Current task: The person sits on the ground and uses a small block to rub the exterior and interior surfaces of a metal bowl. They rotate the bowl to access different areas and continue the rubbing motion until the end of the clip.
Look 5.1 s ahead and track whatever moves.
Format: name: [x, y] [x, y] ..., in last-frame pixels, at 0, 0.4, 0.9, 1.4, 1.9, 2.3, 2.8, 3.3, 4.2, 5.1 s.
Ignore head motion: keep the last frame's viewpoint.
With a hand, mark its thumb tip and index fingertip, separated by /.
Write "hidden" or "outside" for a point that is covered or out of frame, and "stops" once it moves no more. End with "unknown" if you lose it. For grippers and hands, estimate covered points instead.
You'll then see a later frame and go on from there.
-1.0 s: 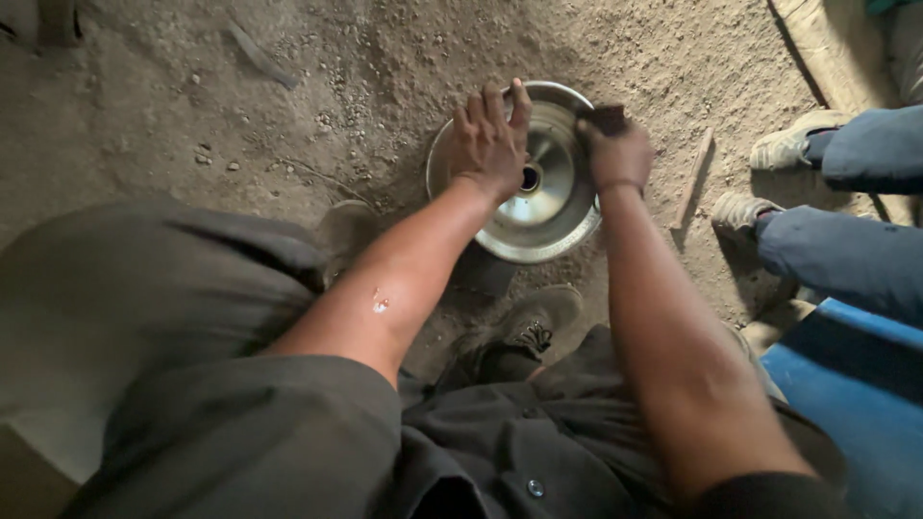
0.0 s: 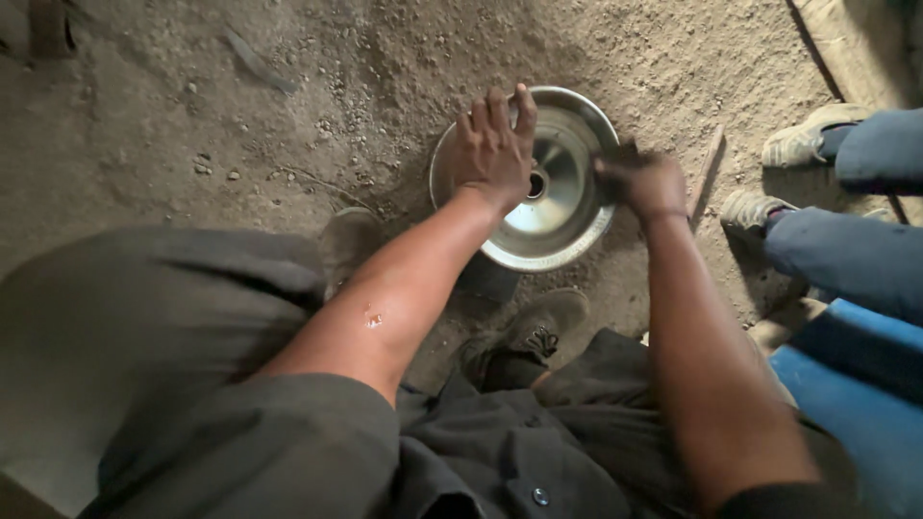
small dark sanding block: [617, 161] [619, 148] [602, 124] [571, 101] [562, 89] [599, 141] [600, 148] [557, 104] [579, 99] [615, 191]
left hand: [523, 158]/[517, 85] [526, 153]/[517, 82] [527, 151]/[515, 79] [519, 140]/[509, 76] [512, 149]/[500, 77] [517, 150]/[501, 77] [500, 127]/[484, 77] [498, 133]/[474, 81] [518, 146]/[497, 80] [525, 143]/[505, 79]
right hand: [593, 165]/[611, 163] [586, 153]/[610, 147] [574, 139]/[600, 122] [558, 116]/[582, 100] [545, 107]/[576, 82] [572, 147]/[596, 131] [577, 152]/[596, 136] [535, 120]/[556, 102] [563, 116]/[576, 109] [602, 178]/[624, 171]

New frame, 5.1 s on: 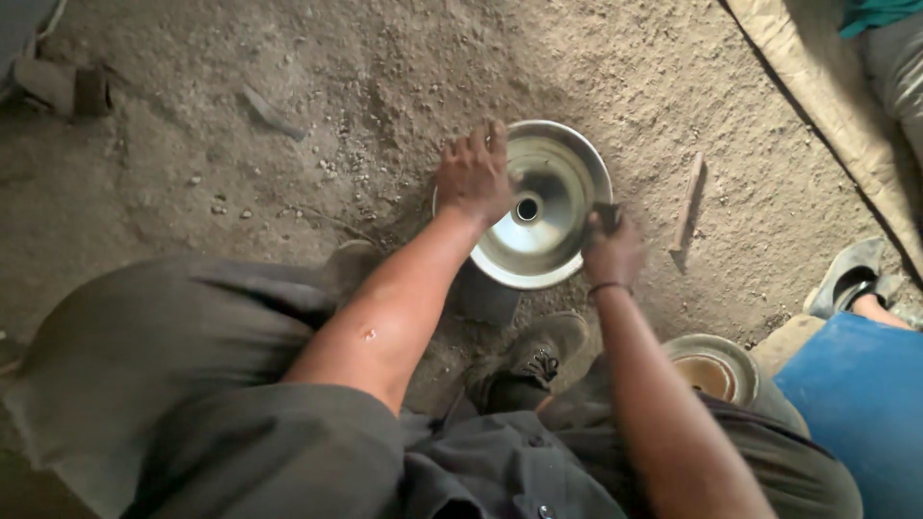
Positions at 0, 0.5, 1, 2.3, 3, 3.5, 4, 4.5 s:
small dark sanding block: [606, 218] [603, 186] [572, 147] [597, 208] [598, 204] [599, 218] [604, 207] [603, 200]
right hand: [592, 206]/[613, 200] [578, 182]/[594, 177] [557, 154]/[569, 147] [579, 198]/[594, 194] [581, 196]/[595, 199] [588, 207]/[602, 207] [588, 199]/[603, 202] [585, 194]/[597, 196]

